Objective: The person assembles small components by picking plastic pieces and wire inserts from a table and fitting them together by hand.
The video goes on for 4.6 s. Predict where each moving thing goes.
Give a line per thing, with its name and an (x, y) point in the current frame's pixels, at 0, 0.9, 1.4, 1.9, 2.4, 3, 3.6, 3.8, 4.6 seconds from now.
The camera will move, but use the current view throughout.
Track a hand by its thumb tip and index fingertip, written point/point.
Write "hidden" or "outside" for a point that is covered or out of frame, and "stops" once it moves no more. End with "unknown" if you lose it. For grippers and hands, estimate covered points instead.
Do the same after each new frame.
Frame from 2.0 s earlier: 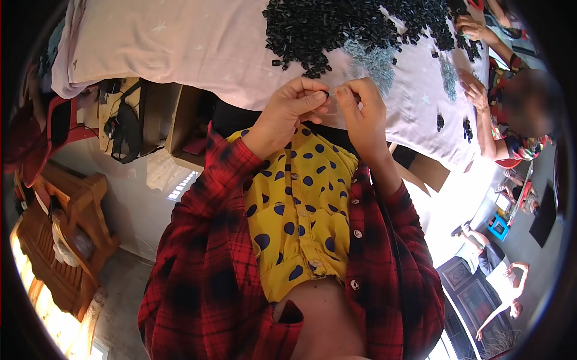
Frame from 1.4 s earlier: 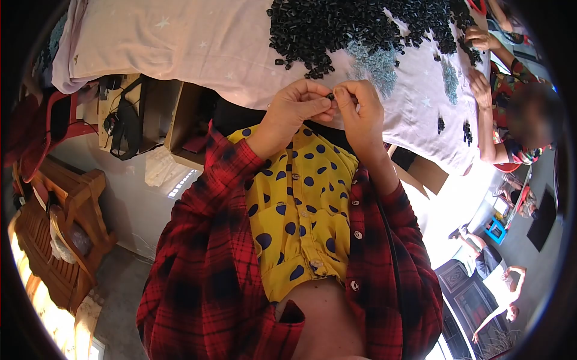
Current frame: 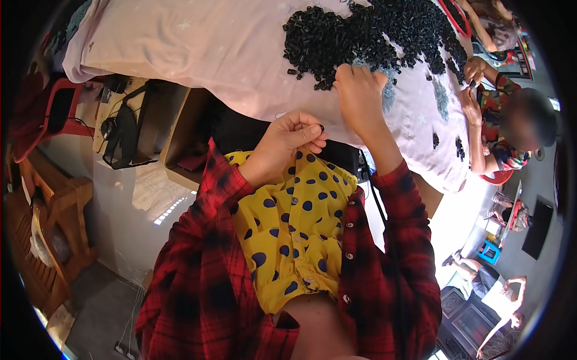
small black plastic piece: (321, 129) (319, 131) (326, 136) (325, 140) (324, 142) (326, 142) stops
left hand: (314, 125)/(319, 127) (312, 129)/(320, 128) (320, 134)/(324, 132) (320, 136)/(324, 134) (318, 138)/(322, 137) (320, 138)/(326, 144) (319, 139)/(323, 148) (321, 139)/(326, 147) (323, 142)/(327, 149)
right hand: (338, 82)/(340, 80) (340, 91)/(344, 91) (336, 134)/(334, 127) (332, 136)/(330, 130) (326, 151)/(328, 138) (329, 149)/(332, 137) (325, 152)/(328, 141) (329, 151)/(332, 139) (329, 154)/(333, 142)

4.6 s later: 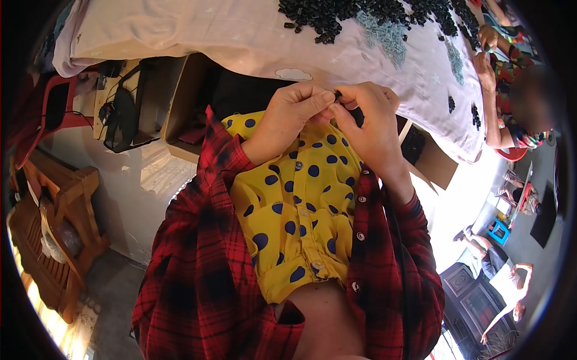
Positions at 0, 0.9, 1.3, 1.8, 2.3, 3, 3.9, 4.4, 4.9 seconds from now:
small black plastic piece: (335, 98) (338, 103) (338, 104) (337, 104) (339, 105) (342, 97) (341, 99) (336, 86) (329, 78)
small black plastic piece: (338, 94) (339, 99) (340, 100) (339, 98) (341, 101) (344, 93) (344, 96) (344, 71) (343, 51)
left hand: (329, 95)/(333, 104) (332, 106)/(338, 106) (331, 105)/(338, 107) (330, 102)/(335, 106) (335, 101)/(339, 112) (336, 96)/(342, 100) (335, 101)/(339, 103) (329, 85)/(334, 87) (322, 77)/(328, 83)
right hand: (336, 109)/(340, 95) (345, 98)/(341, 94) (347, 104)/(347, 100) (333, 114)/(341, 96) (341, 113)/(343, 100) (351, 97)/(344, 89) (348, 100)/(348, 94) (348, 56)/(347, 55) (348, 54)/(350, 51)

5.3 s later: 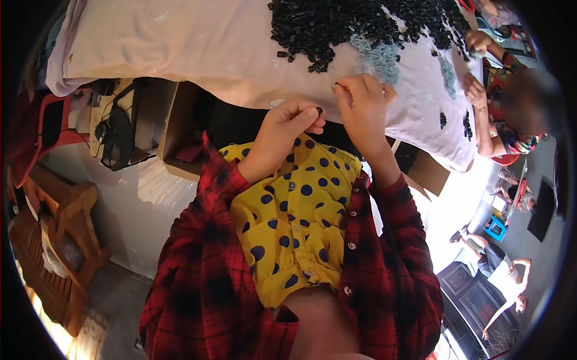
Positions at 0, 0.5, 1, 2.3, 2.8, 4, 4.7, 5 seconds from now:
small black plastic piece: (319, 111) (320, 114) (321, 112) (324, 117) (325, 116) (324, 113) (299, 89) hidden
small black plastic piece: (335, 85) (337, 81) hidden (327, 113) (327, 113) (328, 110) (300, 86) hidden
left hand: (313, 109)/(320, 113) (311, 111)/(319, 114) (314, 110)/(321, 116) (318, 116)/(323, 120) (318, 114)/(325, 120) (319, 100)/(329, 118) (289, 79)/(305, 80) (278, 54)/(276, 54)
right hand: (338, 88)/(341, 87) (345, 85)/(344, 82) (339, 91)/(341, 89) (332, 118)/(330, 113) (323, 127)/(328, 110) (326, 120)/(331, 110) (341, 113)/(341, 92) (349, 112)/(345, 98)

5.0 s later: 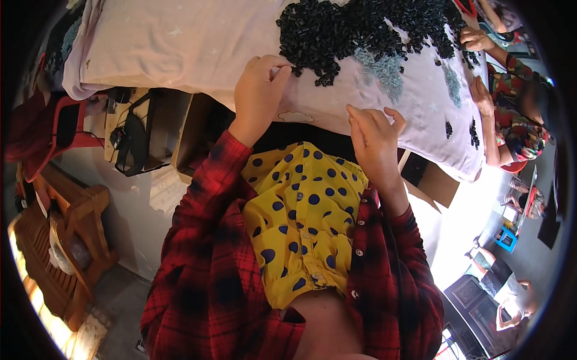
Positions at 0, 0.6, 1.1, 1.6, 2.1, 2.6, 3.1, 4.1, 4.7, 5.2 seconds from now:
small black plastic piece: hidden (292, 71) (344, 117) (350, 118) (347, 121) (345, 121) (333, 122) (333, 120) (319, 120) (312, 116)
small black plastic piece: hidden hidden hidden hidden hidden hidden hidden hidden (295, 72) (309, 89)
left hand: (286, 68)/(285, 69) (291, 76)/(287, 71) (339, 115)/(338, 119) (346, 115)/(346, 119) (343, 118)/(348, 120) (339, 119)/(347, 120) (327, 118)/(339, 116) (326, 115)/(333, 115) (309, 116)/(318, 116) (300, 114)/(311, 112)
right hand: (353, 123)/(350, 110) (378, 109)/(379, 103) (367, 101)/(367, 95) (380, 106)/(372, 93) (384, 101)/(382, 93) (377, 101)/(375, 99) (361, 109)/(361, 103) (345, 123)/(338, 115) (305, 76)/(308, 75) (298, 80)/(302, 81)

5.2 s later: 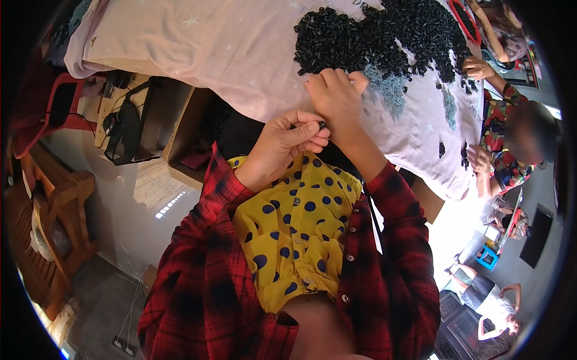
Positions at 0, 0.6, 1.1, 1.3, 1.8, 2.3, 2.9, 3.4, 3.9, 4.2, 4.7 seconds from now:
small black plastic piece: (322, 125) (330, 132) (333, 142) (333, 143) (333, 146) (334, 146) (336, 150) (337, 150) (336, 146) (330, 134) (320, 116)
small black plastic piece: (323, 99) (342, 127) (337, 140) (336, 141) (336, 143) (338, 144) (338, 148) (339, 148) (338, 143) (332, 131) (321, 113)
left hand: (311, 122)/(321, 121) (321, 128)/(329, 129) (329, 138)/(332, 137) (330, 140)/(332, 139) (327, 142)/(331, 142) (327, 141)/(334, 150) (329, 140)/(333, 154) (330, 142)/(335, 150) (330, 139)/(334, 148) (329, 141)/(334, 153) (312, 111)/(323, 106)
right hand: (310, 88)/(314, 89) (347, 127)/(345, 125) (341, 138)/(343, 138) (338, 140)/(339, 140) (333, 155)/(338, 145) (337, 153)/(341, 142) (337, 153)/(339, 146) (338, 152)/(340, 145) (336, 150)/(338, 137) (336, 154)/(336, 145) (347, 136)/(350, 115)

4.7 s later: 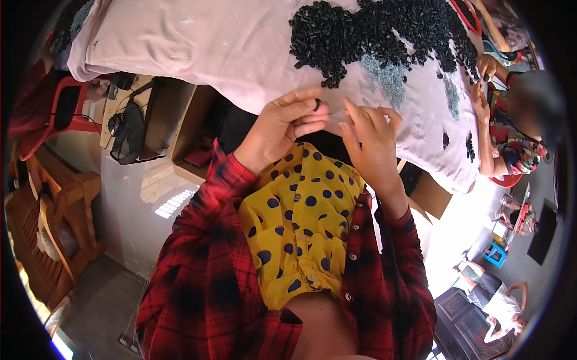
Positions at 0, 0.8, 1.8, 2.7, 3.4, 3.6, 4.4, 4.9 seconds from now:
small black plastic piece: hidden hidden hidden hidden hidden (333, 93) (338, 109) (338, 110)
small metal wire insert: hidden hidden hidden hidden hidden (379, 93) (345, 106) (346, 106)
left hand: (308, 101)/(320, 96) (327, 57)/(318, 54) (329, 84)/(323, 81) (328, 86)/(323, 83) (328, 83)/(323, 81) (326, 91)/(329, 102) (330, 107)/(341, 106) (328, 108)/(337, 105)
right hand: (345, 124)/(346, 103) (348, 131)/(346, 120) (376, 99)/(374, 88) (370, 95)/(374, 91) (389, 90)/(390, 84) (383, 96)/(380, 89) (351, 109)/(347, 100) (352, 110)/(350, 99)

